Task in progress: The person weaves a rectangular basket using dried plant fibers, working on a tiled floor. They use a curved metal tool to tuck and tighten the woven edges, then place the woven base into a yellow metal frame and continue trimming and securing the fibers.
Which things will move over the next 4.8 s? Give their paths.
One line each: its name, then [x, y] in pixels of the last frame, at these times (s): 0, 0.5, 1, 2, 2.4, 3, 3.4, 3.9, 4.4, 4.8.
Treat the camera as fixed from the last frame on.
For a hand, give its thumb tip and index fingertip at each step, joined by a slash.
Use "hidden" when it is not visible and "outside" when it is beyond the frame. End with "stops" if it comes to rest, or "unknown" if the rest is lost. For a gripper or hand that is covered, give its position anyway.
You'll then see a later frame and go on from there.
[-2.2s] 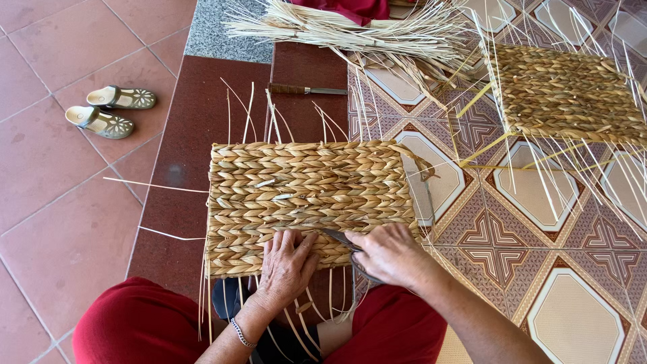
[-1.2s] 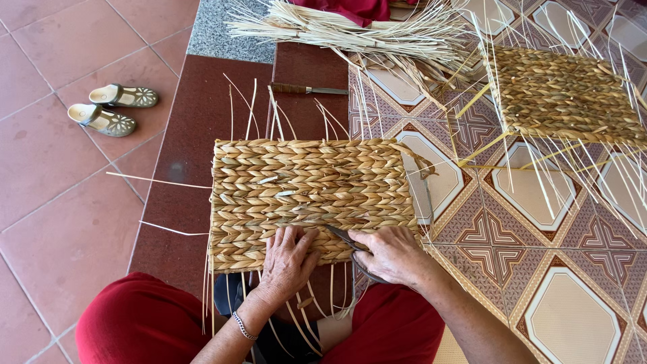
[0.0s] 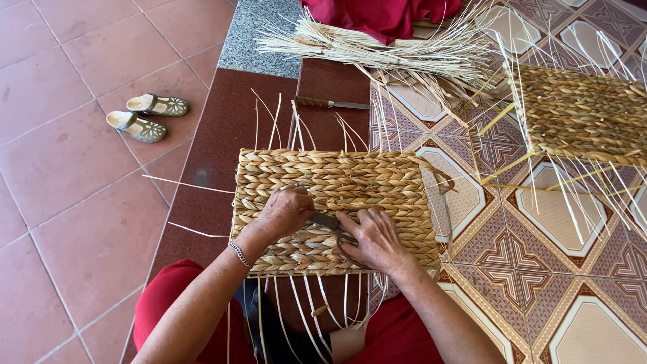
dark metal scissors: [336, 226] [337, 230] [338, 227] [330, 235] [346, 245] [338, 246] [338, 243] [359, 231] [342, 222] [336, 220]
left hand: [314, 211]/[310, 213] [310, 208]/[309, 208] [281, 205]/[288, 209] [284, 222]/[281, 224] [294, 241]/[290, 238] [297, 234]/[294, 235] [296, 237]/[294, 239] [288, 236]/[291, 238] [279, 212]/[289, 214] [306, 201]/[302, 202]
right hand: [344, 246]/[342, 215] [338, 246]/[337, 214] [340, 245]/[340, 211] [335, 249]/[328, 224] [354, 268]/[345, 230] [347, 269]/[339, 232] [347, 266]/[339, 228] [351, 253]/[356, 221] [347, 242]/[349, 209] [341, 239]/[340, 206]

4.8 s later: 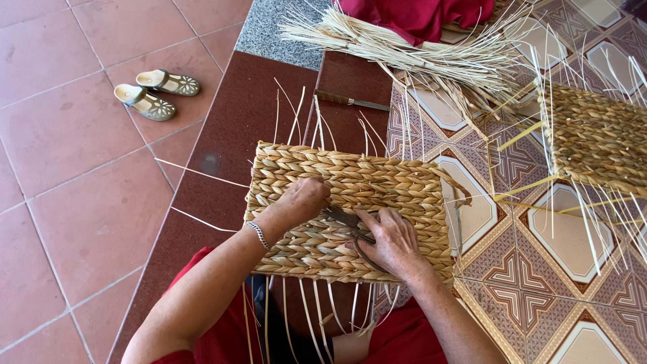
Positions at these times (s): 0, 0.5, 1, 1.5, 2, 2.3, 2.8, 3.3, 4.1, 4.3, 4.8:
dark metal scissors: [355, 224] [340, 219] [343, 216] [345, 210] [326, 210] [323, 210] [367, 203] [351, 198] [386, 206] [397, 215] [379, 222]
left hand: [325, 201]/[321, 201] [322, 195]/[326, 196] [315, 174]/[317, 177] [311, 185]/[310, 189] [311, 184]/[311, 180] [312, 182]/[313, 178] [311, 188]/[309, 187] [319, 184]/[313, 186] [316, 189]/[324, 189] [338, 200]/[336, 201] [323, 201]/[331, 195]
right hand: [358, 244]/[361, 211] [335, 236]/[344, 203] [345, 226]/[344, 203] [345, 229]/[350, 197] [323, 224]/[327, 193] [319, 222]/[325, 192] [370, 224]/[372, 192] [356, 215]/[353, 184] [379, 224]/[389, 194] [395, 233]/[403, 205] [383, 243]/[383, 208]

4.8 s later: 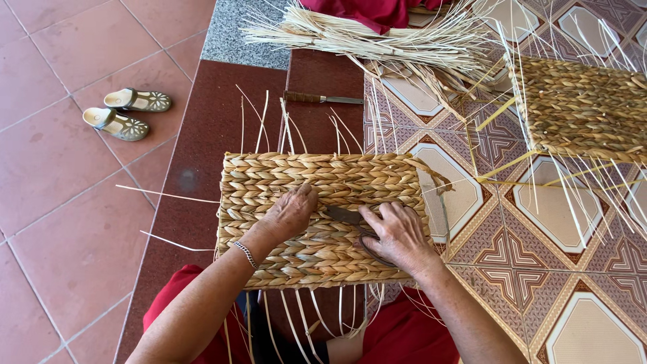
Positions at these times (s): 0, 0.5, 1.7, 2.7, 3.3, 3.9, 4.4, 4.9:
dark metal scissors: [361, 221] [376, 222] [382, 221] [435, 249] [400, 250] [392, 244] [423, 172] [415, 163]
left hand: [304, 207]/[311, 200] [330, 208]/[327, 202] [316, 195]/[319, 197] [374, 231]/[374, 227] [368, 223]/[364, 225] [365, 209]/[366, 212] [382, 156]/[382, 145] [385, 141]/[383, 143]
right hand: [367, 242]/[363, 208] [382, 242]/[382, 208] [380, 231]/[378, 207] [430, 271]/[441, 237] [401, 273]/[403, 238] [395, 261]/[394, 231] [424, 191]/[430, 159] [417, 181]/[421, 152]

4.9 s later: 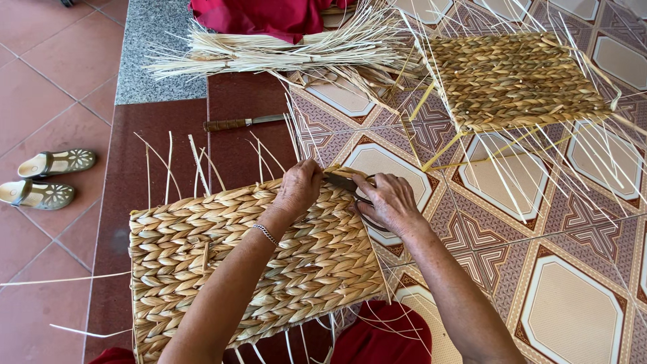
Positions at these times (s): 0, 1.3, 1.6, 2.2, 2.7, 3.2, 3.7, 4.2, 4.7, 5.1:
dark metal scissors: [354, 188] [341, 211] [297, 228] [289, 221] [289, 219] [291, 219] [292, 217] [285, 219] [275, 216] [298, 235]
left hand: [318, 172]/[316, 174] [229, 165]/[235, 147] [248, 210]/[249, 203] [248, 207]/[252, 203] [245, 201]/[250, 192] [253, 206]/[259, 203] [254, 203]/[250, 203] [244, 210]/[249, 212] [247, 206]/[254, 199] [246, 204]/[252, 200]
right hand: [360, 207]/[356, 176] [344, 228]/[336, 201] [304, 244]/[293, 217] [295, 237]/[285, 209] [296, 230]/[289, 212] [300, 227]/[296, 214] [298, 232]/[291, 210] [293, 231]/[286, 213] [286, 223]/[284, 215] [307, 241]/[298, 220]

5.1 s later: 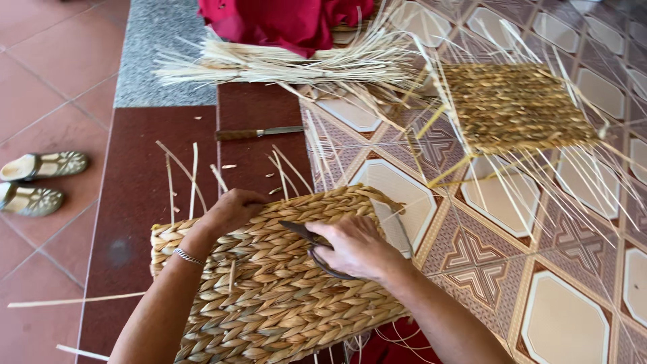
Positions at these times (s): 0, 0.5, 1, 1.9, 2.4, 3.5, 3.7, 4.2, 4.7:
dark metal scissors: [313, 241] [420, 262] [412, 282] [421, 283] [426, 277] [455, 262] [439, 251] [328, 332] [251, 344]
woven rectangular fiber basket: [278, 278] [285, 272] [277, 281] [272, 273] [273, 277] [295, 271] [293, 269] [302, 275] [302, 275]
left hand: [260, 209]/[266, 205] [259, 208]/[253, 181] [151, 290]/[131, 294] [144, 301]/[147, 302] [142, 295]/[142, 292] [160, 280]/[159, 277] [169, 258]/[167, 259] outside/[196, 346] [197, 361]/[191, 353]
right hand: [322, 247]/[313, 227] [406, 273]/[412, 253] [397, 287]/[403, 273] [407, 292]/[409, 277] [416, 279]/[415, 268] [437, 263]/[442, 252] [424, 250]/[428, 241] [331, 358]/[319, 319] [265, 358]/[241, 331]

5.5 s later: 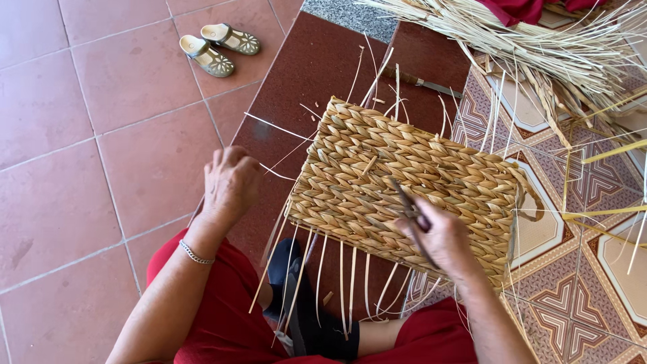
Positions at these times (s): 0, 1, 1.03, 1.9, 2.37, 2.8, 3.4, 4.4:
dark metal scissors: [414, 213] [514, 194] [516, 194] [491, 266] [477, 273] [463, 264] [461, 266] [514, 178]
woven rectangular fiber basket: [404, 192] [385, 177] [383, 175] [376, 167] stops
left hand: [255, 172]/[256, 168] [288, 153]/[286, 153] [288, 152]/[286, 151] [417, 229]/[437, 226] [440, 239]/[445, 238] [428, 229]/[441, 231] [432, 214]/[436, 217] [437, 146]/[437, 142]
right hand: [396, 224]/[405, 197] [499, 195]/[507, 187] [499, 194]/[507, 185] [481, 279]/[496, 251] [473, 294]/[486, 263] [463, 283]/[471, 250] [456, 276]/[466, 251] [503, 187]/[522, 163]

